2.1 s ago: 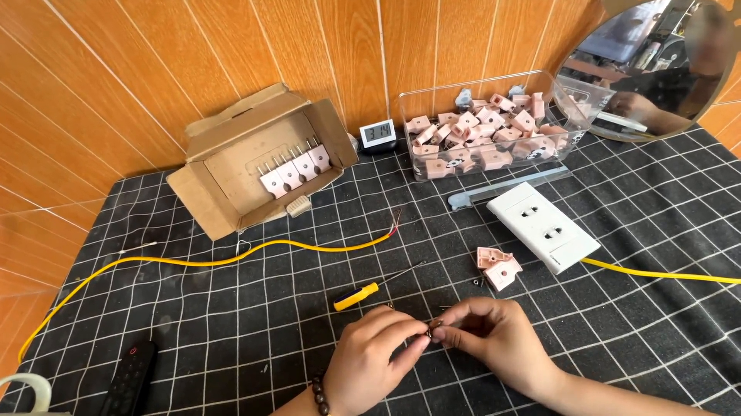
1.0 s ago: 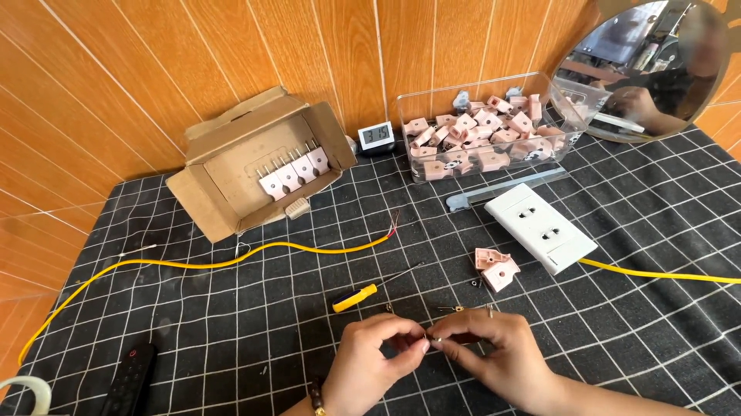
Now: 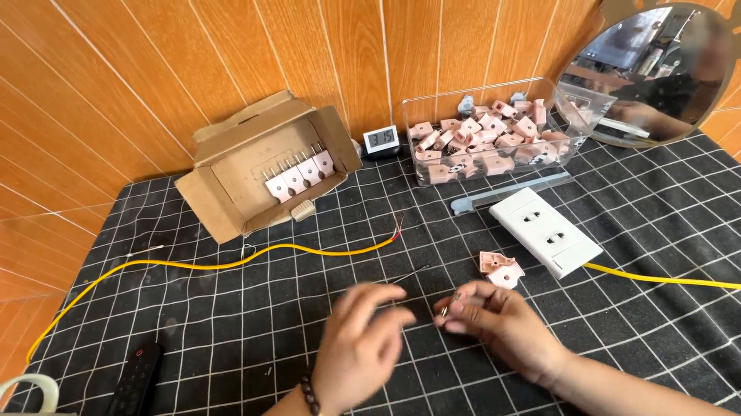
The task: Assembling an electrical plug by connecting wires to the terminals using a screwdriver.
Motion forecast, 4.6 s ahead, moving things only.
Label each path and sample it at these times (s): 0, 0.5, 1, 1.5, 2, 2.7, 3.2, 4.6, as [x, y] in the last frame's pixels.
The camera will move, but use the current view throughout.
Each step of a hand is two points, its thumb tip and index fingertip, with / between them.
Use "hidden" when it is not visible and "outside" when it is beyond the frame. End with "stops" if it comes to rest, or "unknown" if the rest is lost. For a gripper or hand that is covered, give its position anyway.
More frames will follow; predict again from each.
yellow-handled screwdriver: [369, 291] [372, 286] [373, 304] [373, 306] [373, 305] [377, 307] [370, 291] [394, 341]
metal plug pin: [445, 312] [462, 278] [462, 284] [461, 287] [460, 288] [461, 285] [462, 284] [453, 294]
left hand: [397, 326]/[407, 318] [370, 294]/[374, 286] [374, 302]/[381, 302] [369, 296]/[379, 308] [369, 295]/[378, 307] [378, 304]/[383, 305] [375, 300]/[378, 272] [376, 321]/[391, 303]
right hand: [457, 310]/[453, 303] [470, 280]/[470, 276] [466, 284]/[467, 280] [464, 288]/[463, 286] [464, 291]/[464, 285] [465, 290]/[465, 284] [466, 290]/[465, 283] [454, 302]/[454, 297]

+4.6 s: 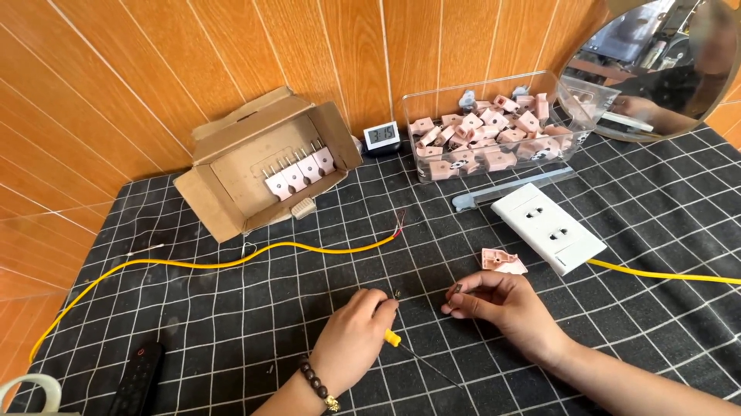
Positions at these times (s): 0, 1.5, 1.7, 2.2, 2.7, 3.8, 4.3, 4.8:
yellow-handled screwdriver: [395, 340] [395, 357] [395, 364] [398, 363] [401, 364] [376, 307] stops
metal plug pin: [454, 292] [442, 331] [442, 331] [441, 333] [443, 333] [461, 283] [466, 277] [462, 285]
left hand: [376, 320]/[392, 302] [434, 346]/[439, 336] [431, 346]/[439, 334] [434, 344]/[434, 337] [433, 343]/[433, 335] [400, 314]/[386, 285] [373, 298]/[380, 302] [373, 295]/[383, 304]
right hand: [455, 300]/[454, 296] [445, 336]/[445, 331] [445, 336]/[445, 333] [444, 340]/[442, 338] [442, 340]/[442, 337] [469, 292]/[466, 289] [472, 283]/[474, 280] [466, 293]/[464, 289]

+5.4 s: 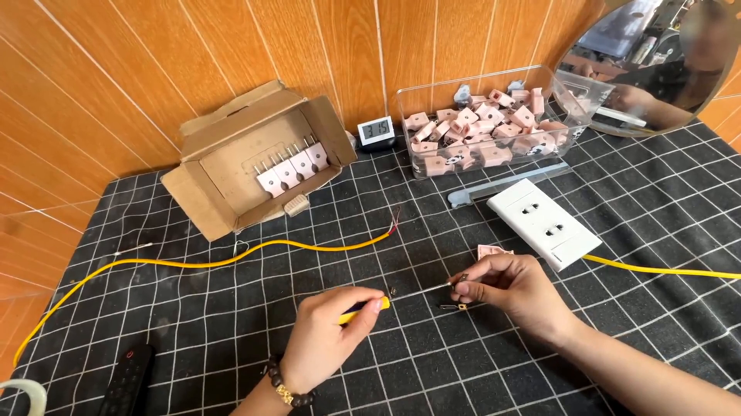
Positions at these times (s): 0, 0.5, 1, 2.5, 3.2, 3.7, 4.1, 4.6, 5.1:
metal plug pin: [457, 281] [457, 282] [455, 284] [458, 284] [448, 316] [441, 344] stops
left hand: [380, 304]/[383, 299] [381, 308]/[389, 298] [368, 300]/[378, 282] [381, 312]/[390, 311] [394, 307]/[389, 296] [385, 307]/[386, 290] [391, 310]/[387, 302] [399, 306]/[400, 304] [404, 311]/[408, 310]
right hand: [462, 292]/[460, 286] [460, 291]/[459, 286] [459, 290]/[454, 287] [461, 289]/[457, 284] [440, 346]/[432, 342] [451, 319]/[444, 303] [447, 305]/[447, 306] [454, 296]/[449, 295] [449, 311]/[446, 305]

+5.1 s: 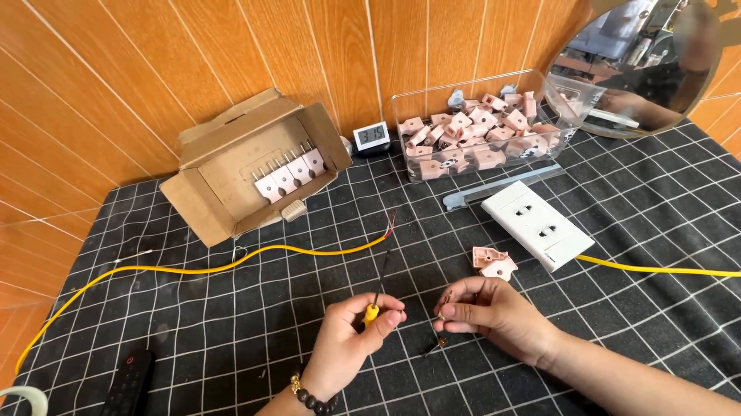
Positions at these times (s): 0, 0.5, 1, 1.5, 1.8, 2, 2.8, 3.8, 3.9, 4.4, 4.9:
yellow-handled screwdriver: [372, 311] [377, 317] [390, 342] [393, 344] [397, 348] [395, 346] [393, 345] [397, 344] stops
metal plug pin: [445, 309] [446, 308] [434, 332] [433, 333] [434, 330] stops
small metal screw: hidden [406, 323] [423, 338] hidden hidden hidden hidden hidden hidden hidden hidden
left hand: [399, 313]/[404, 312] [404, 322]/[410, 317] [421, 346]/[420, 335] [424, 346]/[426, 329] [418, 340]/[424, 326] [416, 340]/[424, 327] [421, 345]/[423, 335] [422, 340]/[423, 330] [425, 342]/[425, 332] [425, 346]/[419, 340] [424, 342]/[424, 334]
right hand: [445, 313]/[442, 307] [448, 313]/[433, 297] [437, 342]/[426, 332] [436, 343]/[428, 337] [434, 342]/[429, 334] [435, 344]/[431, 334] [436, 344]/[434, 339] [438, 337]/[432, 330] [436, 338]/[431, 333] [436, 341]/[432, 332] [432, 336]/[432, 336]

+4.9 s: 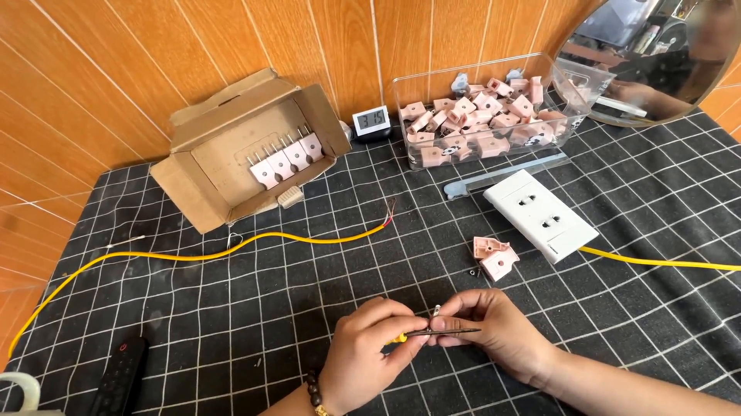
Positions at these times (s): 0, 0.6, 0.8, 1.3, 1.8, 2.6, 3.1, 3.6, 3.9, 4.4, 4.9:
yellow-handled screwdriver: [399, 337] [401, 342] [397, 343] [393, 324] [361, 291] [356, 298] [362, 300] [368, 293] [373, 294] [380, 300] [382, 310]
metal plug pin: [434, 317] [436, 316] [436, 314] [442, 295] [459, 263] [453, 269] stops
left hand: [425, 332]/[425, 324] [420, 330]/[422, 327] [420, 329]/[424, 327] [412, 331]/[412, 304] [378, 297]/[377, 266] [370, 295]/[376, 292] [363, 285]/[381, 292] [372, 300]/[384, 301] [378, 300]/[383, 290] [388, 311]/[387, 304] [381, 313]/[394, 315]
right hand: [433, 326]/[432, 326] [433, 324]/[434, 326] [432, 324]/[432, 326] [443, 308]/[440, 304] [463, 270]/[461, 259] [461, 277]/[459, 266] [456, 277]/[453, 273] [457, 273]/[452, 271] [459, 271]/[454, 266] stops

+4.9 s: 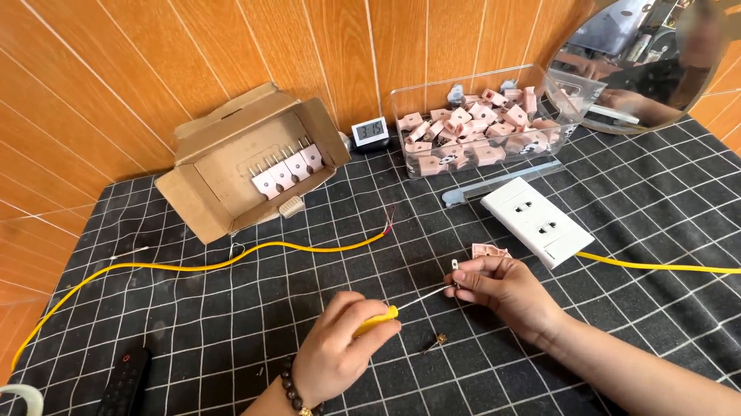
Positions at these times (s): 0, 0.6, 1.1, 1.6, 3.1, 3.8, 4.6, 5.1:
yellow-handled screwdriver: [383, 317] [378, 308] [377, 302] [368, 291] stops
metal plug pin: [454, 274] [455, 273] [472, 247] hidden [415, 323] [437, 348] [458, 283] [445, 300]
pink plug shell half: [499, 269] [499, 269] [499, 269] [499, 269] [456, 318] [447, 352] [465, 292] [451, 310]
left hand: [382, 322]/[396, 323] [377, 317]/[392, 312] [379, 304]/[393, 298] [421, 356]/[433, 347] [400, 322]/[404, 319] [422, 345]/[426, 340] [439, 382]/[439, 356] [416, 339]/[420, 329]
right hand: [460, 275]/[454, 273] [460, 276]/[454, 274] [476, 257]/[470, 250] [431, 352]/[426, 352] [457, 300]/[423, 316] [427, 370]/[436, 380] [452, 291]/[436, 298] [438, 308]/[424, 321]

